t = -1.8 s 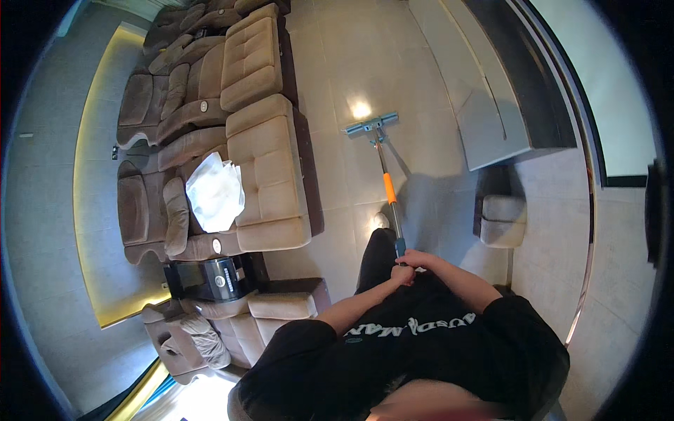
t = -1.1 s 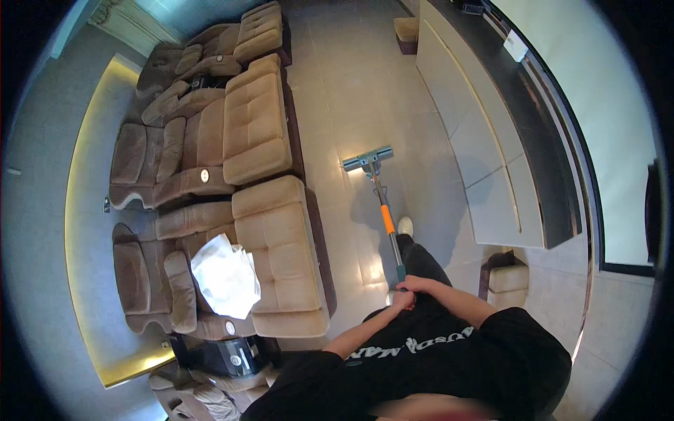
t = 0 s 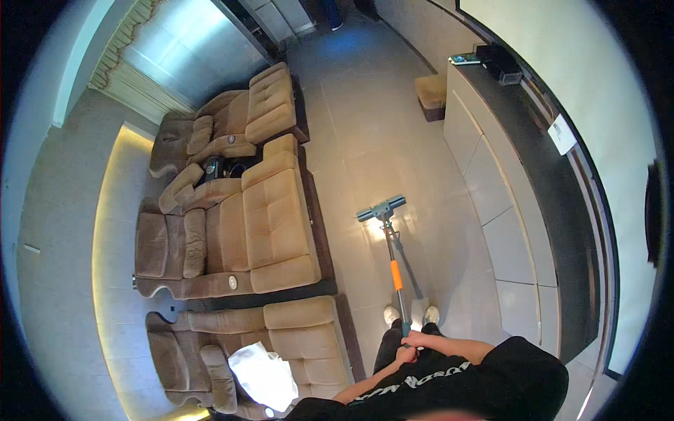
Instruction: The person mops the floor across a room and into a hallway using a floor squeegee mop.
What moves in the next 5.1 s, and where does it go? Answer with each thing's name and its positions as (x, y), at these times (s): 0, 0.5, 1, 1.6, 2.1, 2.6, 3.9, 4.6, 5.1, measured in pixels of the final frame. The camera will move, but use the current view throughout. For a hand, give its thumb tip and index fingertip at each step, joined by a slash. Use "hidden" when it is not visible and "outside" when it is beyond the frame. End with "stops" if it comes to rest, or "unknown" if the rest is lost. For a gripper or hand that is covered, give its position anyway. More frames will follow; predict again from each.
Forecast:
floor squeegee mop with orange grip: (396, 275) (386, 241) (368, 197) (353, 149) (338, 124) (331, 98) (326, 58) stops
left hand: (416, 344)/(417, 352) (405, 308)/(406, 316) (390, 245)/(392, 253) (365, 181)/(365, 187) (344, 137)/(344, 142) (342, 126)/(341, 131) (333, 59)/(332, 60) (323, 79)/(322, 79) (323, 79)/(323, 82)
right hand: (401, 343)/(409, 343) (395, 303)/(404, 306) (379, 252)/(390, 258) (359, 192)/(368, 199) (343, 162)/(348, 166) (332, 124)/(340, 129) (339, 78)/(343, 79) (397, 121)/(394, 124) (366, 80)/(366, 82)

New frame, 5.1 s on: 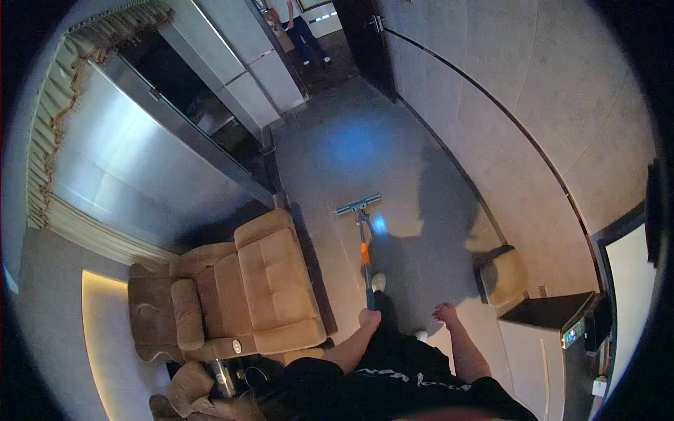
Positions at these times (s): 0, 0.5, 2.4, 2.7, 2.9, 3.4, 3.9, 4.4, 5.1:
floor squeegee mop with orange grip: (365, 255) (344, 207) (357, 217) (354, 217) (356, 219) (360, 219) (355, 220) (359, 202) (337, 185)
left hand: (376, 313)/(376, 318) (354, 260)/(350, 262) (366, 277)/(367, 277) (362, 273)/(360, 275) (359, 279)/(359, 279) (359, 273)/(358, 277) (360, 277)/(358, 279) (366, 260)/(362, 260) (341, 238)/(337, 240)
right hand: (440, 306)/(438, 307) (421, 299)/(419, 302) unknown

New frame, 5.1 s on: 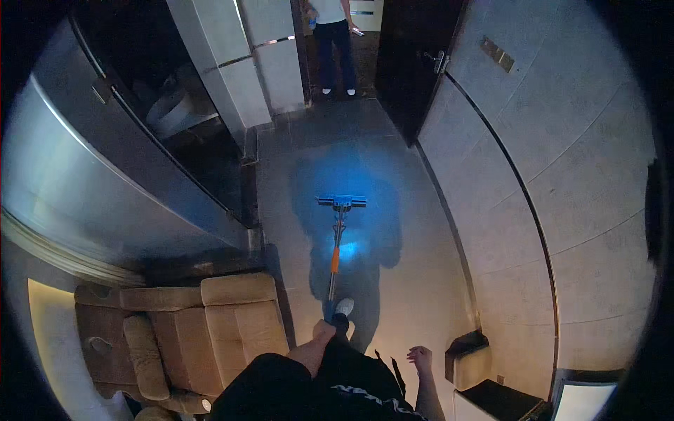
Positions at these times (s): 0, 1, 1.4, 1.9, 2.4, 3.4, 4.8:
floor squeegee mop with orange grip: (335, 260) (349, 303) (347, 276) (341, 252) (345, 264) (349, 230) (353, 210)
left hand: (332, 327)/(326, 326) (351, 367)/(349, 372) (342, 347)/(335, 349) (332, 321)/(329, 323) (336, 331)/(333, 332) (346, 294)/(345, 298) (350, 271)/(350, 276)
right hand: (417, 345)/(412, 349) outside (399, 383)/(398, 383) (398, 346)/(397, 346) (407, 384)/(406, 384) (402, 349)/(400, 350) (407, 339)/(402, 341)

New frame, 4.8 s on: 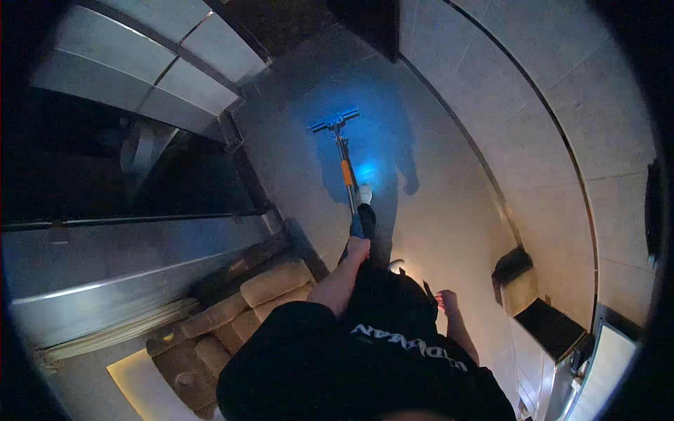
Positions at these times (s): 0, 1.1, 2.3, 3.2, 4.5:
floor squeegee mop with orange grip: (347, 174) (330, 105) (334, 137) (306, 108) (287, 68)
left hand: (366, 240)/(367, 245) (371, 144)/(369, 145) (359, 197)/(359, 201) (326, 155)/(326, 159) (297, 107)/(296, 109)
right hand: (442, 291)/(438, 293) (414, 224)/(412, 227) (439, 240)/(436, 242) (420, 233)/(417, 236) (376, 110)/(372, 113)

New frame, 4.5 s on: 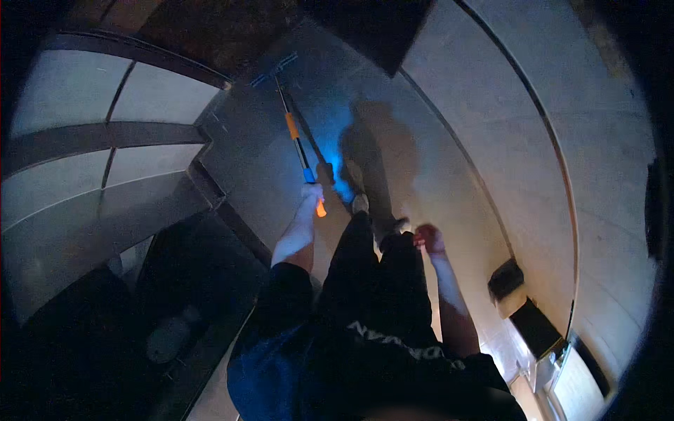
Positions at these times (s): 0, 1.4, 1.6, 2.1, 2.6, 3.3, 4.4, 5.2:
floor squeegee mop with orange grip: (293, 127) (276, 66) (290, 73) (315, 73) (385, 176) (476, 267) (396, 301) (392, 294)
left hand: (318, 187)/(317, 190) (318, 63)/(320, 61) (326, 68)/(331, 66) (343, 73)/(348, 73) (411, 164)/(412, 164) (503, 249)/(510, 248) (407, 263)/(409, 263) (377, 248)/(382, 246)
right hand: (423, 228)/(418, 231) (321, 74)/(317, 69) (345, 83)/(341, 81) (393, 94)/(388, 88) (485, 233)/(478, 226) (588, 235)/(578, 230) (443, 325)/(434, 311) (389, 236)/(375, 242)

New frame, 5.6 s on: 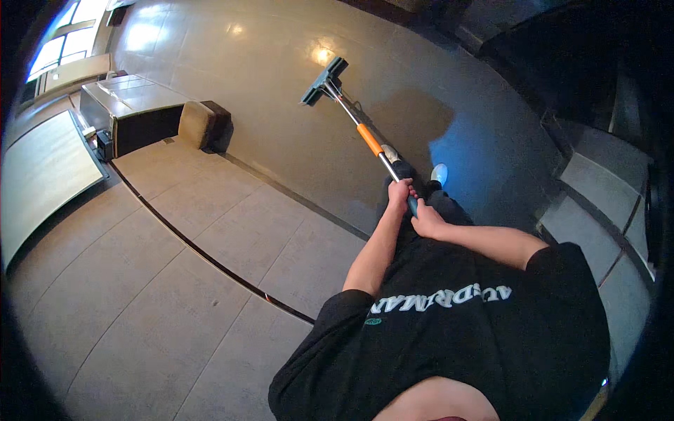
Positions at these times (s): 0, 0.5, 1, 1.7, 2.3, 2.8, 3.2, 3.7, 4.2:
floor squeegee mop with orange grip: (370, 140) (332, 104) (285, 62) (230, 21) (201, 13) (179, 10) (161, 7) (144, 12) (128, 20)
left hand: (411, 180)/(407, 182) (376, 140)/(375, 141) (328, 89)/(326, 89) (257, 38)/(257, 36) (221, 15)/(220, 14) (192, 9)/(191, 7) (171, 3)/(170, 3) (153, 7)/(152, 6) (133, 17)/(133, 16)
right hand: (415, 217)/(421, 205) (380, 174)/(387, 162) (328, 115)/(337, 104) (248, 51)/(261, 41) (213, 20)/(222, 14) (183, 12)/(190, 7) (161, 4)/(168, 1) (140, 7)/(147, 5) (123, 18)/(127, 15)

